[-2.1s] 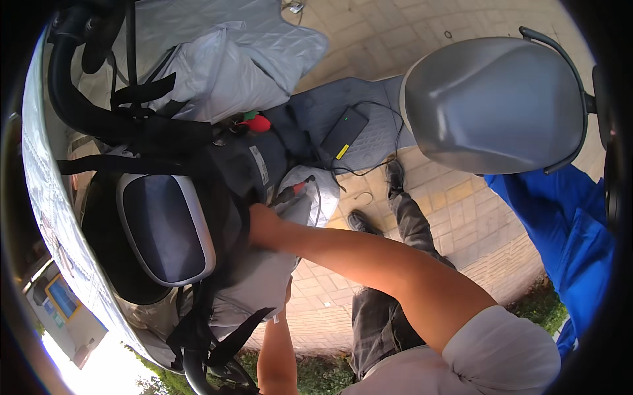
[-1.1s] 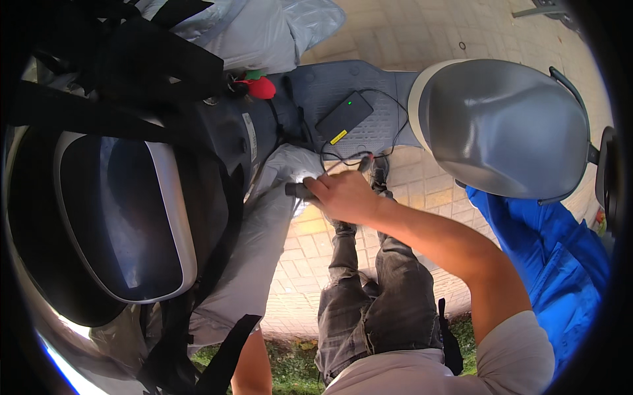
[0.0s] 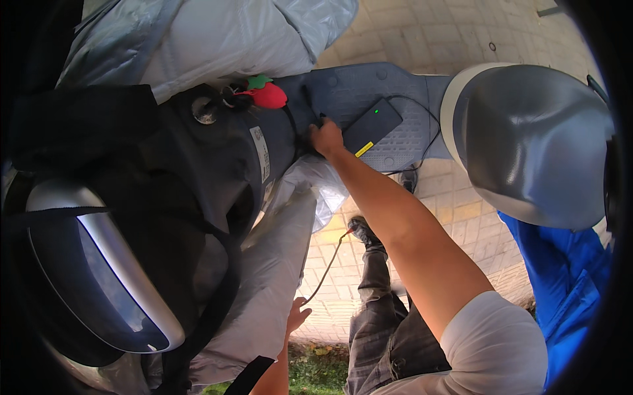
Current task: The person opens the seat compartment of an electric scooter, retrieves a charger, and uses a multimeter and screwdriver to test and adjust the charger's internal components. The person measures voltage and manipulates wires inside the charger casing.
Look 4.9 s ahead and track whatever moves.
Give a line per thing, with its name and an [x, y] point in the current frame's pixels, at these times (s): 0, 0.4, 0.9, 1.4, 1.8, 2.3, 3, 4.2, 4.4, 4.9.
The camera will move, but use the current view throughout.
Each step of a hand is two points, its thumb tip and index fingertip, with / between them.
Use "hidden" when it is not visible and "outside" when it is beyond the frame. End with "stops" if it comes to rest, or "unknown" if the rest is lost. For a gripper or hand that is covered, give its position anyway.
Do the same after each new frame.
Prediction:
black charger output plug with cord: [316, 126] [328, 227] [345, 227] [340, 223] [273, 222] hidden hidden hidden hidden hidden
long grey charging cable: [325, 273] [327, 273] [323, 280] [320, 284] [315, 289] [335, 252] [333, 254] [340, 241] [341, 237] [338, 243]
left hand: [313, 308]/[305, 299] [321, 299]/[313, 291] [318, 299]/[312, 293] [317, 301]/[310, 295] [311, 303]/[304, 296] [303, 302]/[299, 295] stops
right hand: [312, 124]/[322, 119] [326, 248]/[314, 218] [361, 236]/[323, 225] [352, 231]/[326, 223] [286, 234]/[285, 240] [206, 220]/[202, 228] [202, 232]/[194, 237] [219, 247]/[219, 244] [216, 246]/[217, 242] [206, 247]/[205, 244]

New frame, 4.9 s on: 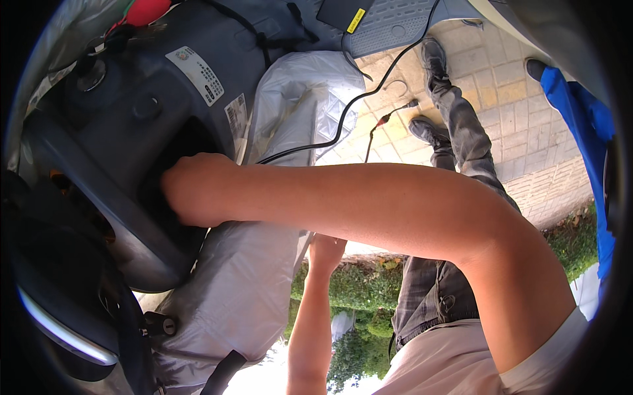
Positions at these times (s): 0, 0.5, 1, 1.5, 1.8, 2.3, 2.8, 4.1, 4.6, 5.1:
long grey charging cable: [369, 148] [367, 147] [352, 209] [368, 132] [369, 137] [366, 141] [368, 144] [368, 148] [398, 194] [390, 200]
left hand: [345, 231]/[337, 222] [350, 228]/[342, 222] [355, 220]/[347, 214] [353, 221]/[346, 217] [352, 224]/[346, 220] [351, 219]/[344, 219] [350, 225]/[343, 221] [353, 220]/[343, 211] [385, 234]/[374, 229] [378, 241]/[373, 237]
right hand: [189, 209]/[191, 205] [208, 205]/[197, 191] [212, 203]/[212, 198] [207, 196]/[209, 194] [203, 197]/[204, 190] [198, 208]/[194, 198] [215, 186]/[212, 183] [199, 209]/[199, 200] [422, 195]/[417, 175] [424, 275]/[416, 270]

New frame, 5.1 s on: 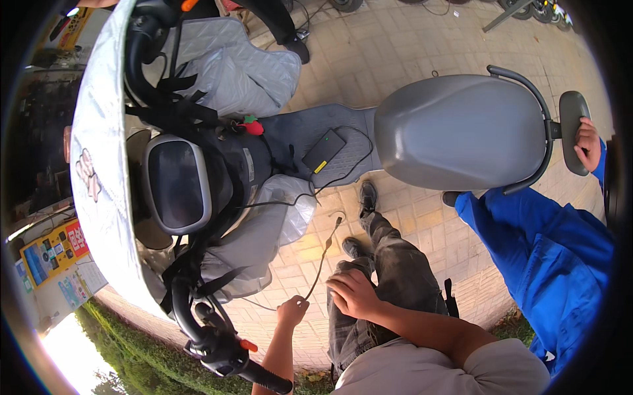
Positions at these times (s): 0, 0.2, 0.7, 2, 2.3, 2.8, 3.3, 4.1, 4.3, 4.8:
long grey charging cable: [318, 276] [311, 280] [241, 350] [143, 344] [107, 320] [119, 301] [85, 279] [85, 270] [87, 268] [76, 272]
short black plug adapter: [338, 222] hidden hidden [142, 300] [128, 304] [78, 231] [80, 263] hidden hidden hidden
left hand: [306, 302]/[303, 302] [299, 315]/[295, 313] [250, 368]/[251, 368] [150, 360]/[153, 358] [130, 310]/[124, 301] [109, 312]/[111, 311] [80, 288]/[82, 280] [51, 290]/[50, 287] [39, 291]/[39, 287] [88, 263]/[91, 262]
right hand: [334, 292]/[328, 282] [321, 305]/[313, 299] [298, 328]/[278, 316] [146, 307]/[143, 300] [130, 308]/[127, 300] [83, 239]/[83, 232] [84, 270]/[85, 271] [102, 218]/[105, 215] [107, 220]/[111, 222] [125, 220]/[129, 221]

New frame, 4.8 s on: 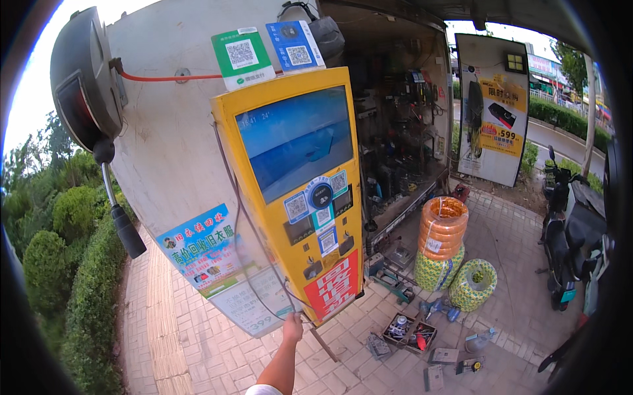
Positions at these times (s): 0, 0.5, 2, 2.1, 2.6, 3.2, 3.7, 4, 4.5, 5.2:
long grey charging cable: [247, 247] [229, 234] hidden hidden hidden hidden hidden hidden hidden hidden
short black plug adapter: hidden outside [567, 328] [568, 320] [534, 230] [508, 208] [458, 179] hidden hidden hidden
left hand: [297, 314]/[298, 318] [370, 391]/[361, 391] [512, 313]/[505, 318] [515, 308]/[508, 313] [521, 222]/[523, 225] [485, 230]/[481, 239] [482, 243]/[483, 246] [444, 206]/[445, 208] [473, 212]/[475, 216] [490, 199]/[492, 202]
right hand: outside outside [563, 334]/[563, 335] [566, 321]/[566, 322] [541, 232]/[537, 235] [508, 208]/[510, 211] [458, 177]/[457, 182] [474, 193]/[475, 195] [476, 199]/[477, 201] [466, 210]/[471, 213]

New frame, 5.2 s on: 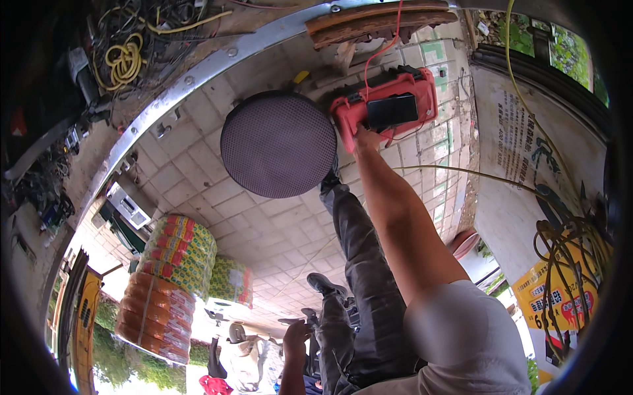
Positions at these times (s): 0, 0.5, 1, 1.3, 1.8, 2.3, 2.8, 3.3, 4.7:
yellow and black screwdriver: [362, 129] [335, 218] [266, 350] [256, 359] hidden hidden hidden hidden [236, 329]
left hand: [301, 326]/[303, 321] [299, 325]/[300, 318] [274, 340]/[272, 327] [261, 349]/[256, 329] unknown
right hand: [355, 123]/[363, 135] [330, 216]/[340, 214] [272, 333]/[271, 320] [246, 347]/[244, 336] [484, 232]/[469, 236] [352, 307]/[347, 299] [312, 315]/[308, 305] [268, 285]/[260, 285] [242, 331]/[236, 325]

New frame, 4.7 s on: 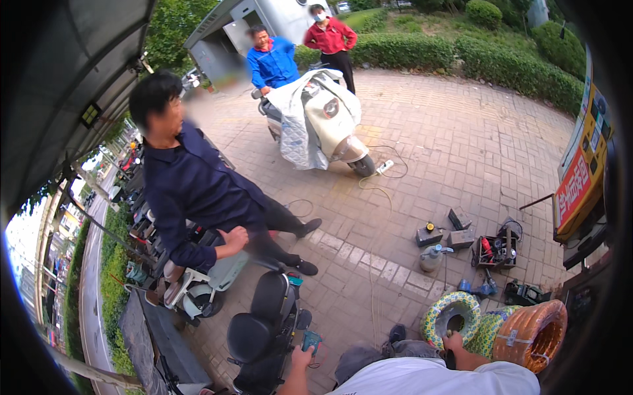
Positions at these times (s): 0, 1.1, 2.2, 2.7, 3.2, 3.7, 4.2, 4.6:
yellow and black screwdriver: [450, 334] [460, 206] [439, 91] [357, 64] [336, 78] [331, 105] [327, 121] [316, 133]
teal multimeter with probes: [311, 342] [364, 151] [374, 74] [351, 66] [333, 80] [332, 105] [328, 122] [317, 136]
left hand: [317, 345]/[306, 346] [364, 155]/[359, 158] [377, 78]/[376, 81] [358, 68]/[355, 71] [328, 63]/[324, 71] [344, 55]/[341, 64] [344, 104]/[346, 107] [335, 132]/[329, 132]
right hand: [444, 336]/[450, 334] [455, 205]/[459, 210] [435, 95]/[437, 95] [355, 65]/[355, 68] [337, 80]/[338, 81] [335, 104]/[335, 106] [330, 121]/[329, 122] [318, 135]/[318, 136]

